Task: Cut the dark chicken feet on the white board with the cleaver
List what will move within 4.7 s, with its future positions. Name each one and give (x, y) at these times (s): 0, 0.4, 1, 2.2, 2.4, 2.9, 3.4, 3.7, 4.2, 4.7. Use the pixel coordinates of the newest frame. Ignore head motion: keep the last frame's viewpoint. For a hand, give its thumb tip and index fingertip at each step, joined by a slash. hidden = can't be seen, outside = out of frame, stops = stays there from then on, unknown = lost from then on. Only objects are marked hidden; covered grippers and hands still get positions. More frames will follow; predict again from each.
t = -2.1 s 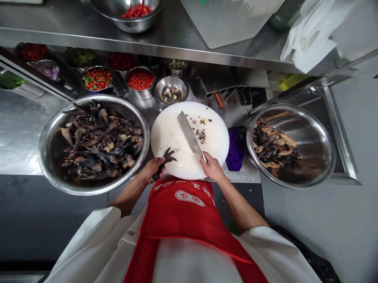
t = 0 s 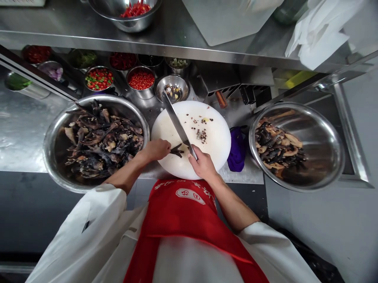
steel cleaver: (178, 126) (180, 133) (195, 160) (197, 159) (193, 160) (192, 160) (195, 164) stops
dark chicken foot: (173, 150) (171, 145) (176, 142) (178, 143) (178, 144) (180, 143) (182, 145) (184, 147) (180, 146) (183, 145)
left hand: (169, 150)/(168, 153) (166, 147)/(164, 147) (175, 151)/(177, 152) (174, 153)/(176, 145) (173, 152)/(176, 147) (175, 152)/(176, 151) unknown
right hand: (189, 155)/(187, 145) (188, 154)/(186, 149) (205, 186)/(201, 176) (208, 186)/(204, 174) (209, 187)/(205, 175) (208, 192)/(205, 177) (205, 193)/(204, 178) (209, 195)/(207, 179) (209, 193)/(206, 177) (205, 190)/(203, 174)

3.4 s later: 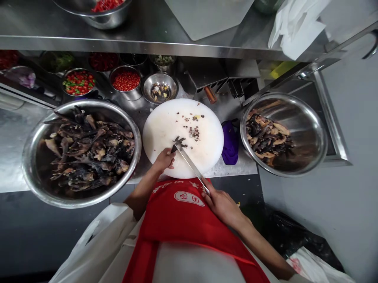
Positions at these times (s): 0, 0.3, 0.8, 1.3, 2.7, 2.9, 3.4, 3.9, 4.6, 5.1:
steel cleaver: (190, 164) (193, 165) (190, 162) (192, 163) (188, 149) (194, 149) (173, 134) (173, 134) (173, 135) (178, 120)
dark chicken foot: (176, 145) (177, 146) (173, 147) (176, 145) (167, 146) (167, 145) (169, 148) (178, 156) (159, 149) (177, 151)
right hand: (202, 191)/(200, 176) (206, 193)/(203, 177) (206, 190)/(202, 174) (202, 188)/(199, 173) (201, 184)/(198, 170) (201, 181)/(199, 165) (176, 156)/(174, 150) (185, 154)/(183, 155) (180, 160)/(178, 148) (188, 158)/(185, 146)

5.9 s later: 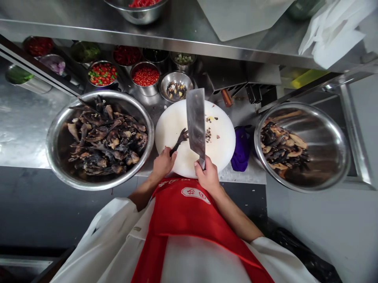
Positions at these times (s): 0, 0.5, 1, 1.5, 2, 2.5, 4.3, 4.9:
steel cleaver: (197, 127) (177, 126) (174, 133) (173, 135) (219, 140) (328, 188) (261, 147) (190, 153)
dark chicken foot: (179, 141) (178, 143) (180, 140) (177, 149) (182, 151) hidden hidden hidden
left hand: (175, 152)/(172, 151) (175, 155)/(175, 152) (175, 154)/(175, 153) (177, 155)/(176, 153) (186, 152)/(186, 148) unknown
right hand: (196, 164)/(197, 156) (187, 154)/(185, 146) (185, 156)/(184, 152) (186, 158)/(185, 155) (218, 174)/(215, 167) (283, 203)/(278, 204) (242, 174)/(244, 179) (198, 173)/(199, 173)

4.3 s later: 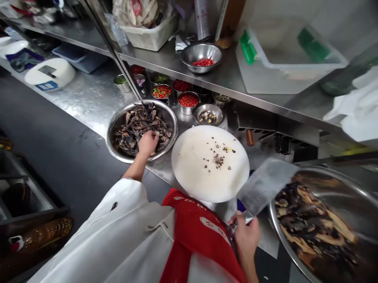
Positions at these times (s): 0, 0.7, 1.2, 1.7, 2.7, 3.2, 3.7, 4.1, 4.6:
steel cleaver: (264, 189) (198, 166) (212, 164) (210, 144) (198, 150) (199, 145) (210, 144) (208, 144) (203, 151)
dark chicken foot: hidden (138, 118) (190, 159) (190, 163) (189, 161) (185, 163) (192, 164) (189, 167) (189, 164)
left hand: (157, 137)/(155, 136) (143, 136)/(146, 137) (184, 166)/(183, 168) (182, 166)/(180, 171) (185, 168)/(183, 173) (182, 170)/(179, 175) (186, 165)/(180, 168) (181, 167)/(182, 164) (188, 157)/(183, 156)
right hand: (238, 210)/(238, 217) (196, 187)/(196, 188) (203, 186)/(205, 184) (202, 172)/(205, 167) (196, 174)/(196, 173) (198, 167)/(198, 166) (208, 171)/(207, 170) (208, 170)/(207, 170) (203, 176)/(201, 174)

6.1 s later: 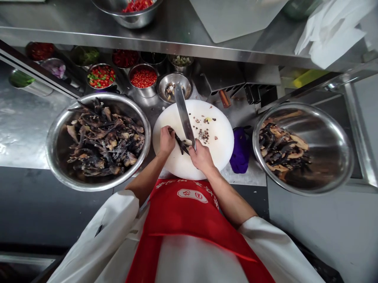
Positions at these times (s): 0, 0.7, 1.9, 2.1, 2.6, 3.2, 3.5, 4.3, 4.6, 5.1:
steel cleaver: (184, 116) (196, 126) (185, 77) (172, 129) (170, 125) (195, 136) (223, 154) (236, 159) (242, 157) (235, 152)
dark chicken foot: (180, 143) (182, 150) (173, 136) (175, 133) (174, 136) (189, 138) (197, 139) (191, 132) (198, 125) hidden
left hand: (172, 132)/(171, 129) (172, 143)/(177, 143) (170, 150)/(170, 145) (171, 151)/(170, 146) (171, 151)/(170, 147) (175, 139)/(178, 133) (191, 144)/(192, 139) (199, 128)/(190, 133) (202, 129)/(194, 127) (224, 113)/(220, 108)
right hand: (190, 147)/(189, 145) (202, 150)/(202, 152) (185, 150)/(186, 139) (183, 152)/(182, 150) (183, 150)/(183, 145) (199, 166)/(198, 164) (216, 179)/(215, 179) (238, 182)/(240, 185) (247, 180)/(248, 181) (243, 174)/(243, 175)

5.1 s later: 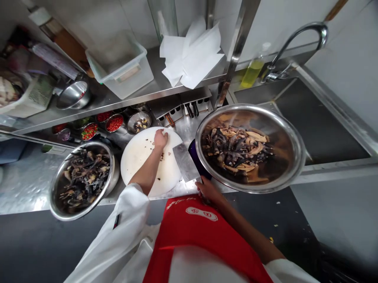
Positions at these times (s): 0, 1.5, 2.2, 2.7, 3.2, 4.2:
steel cleaver: (186, 164) (163, 166) (161, 177) (141, 145) (162, 155) (158, 156)
bunch of small dark claw trimmings: (161, 155) (154, 171) (152, 169) (127, 130) hidden (127, 132)
left hand: (168, 133)/(166, 130) (146, 163)/(147, 158) (157, 172)/(151, 165) (136, 128)/(138, 128) (141, 122)/(141, 120) unknown
right hand: (197, 183)/(198, 184) (177, 177)/(178, 175) (169, 196)/(172, 196) (145, 158)/(148, 156) (162, 171)/(168, 171) (164, 172)/(168, 172)

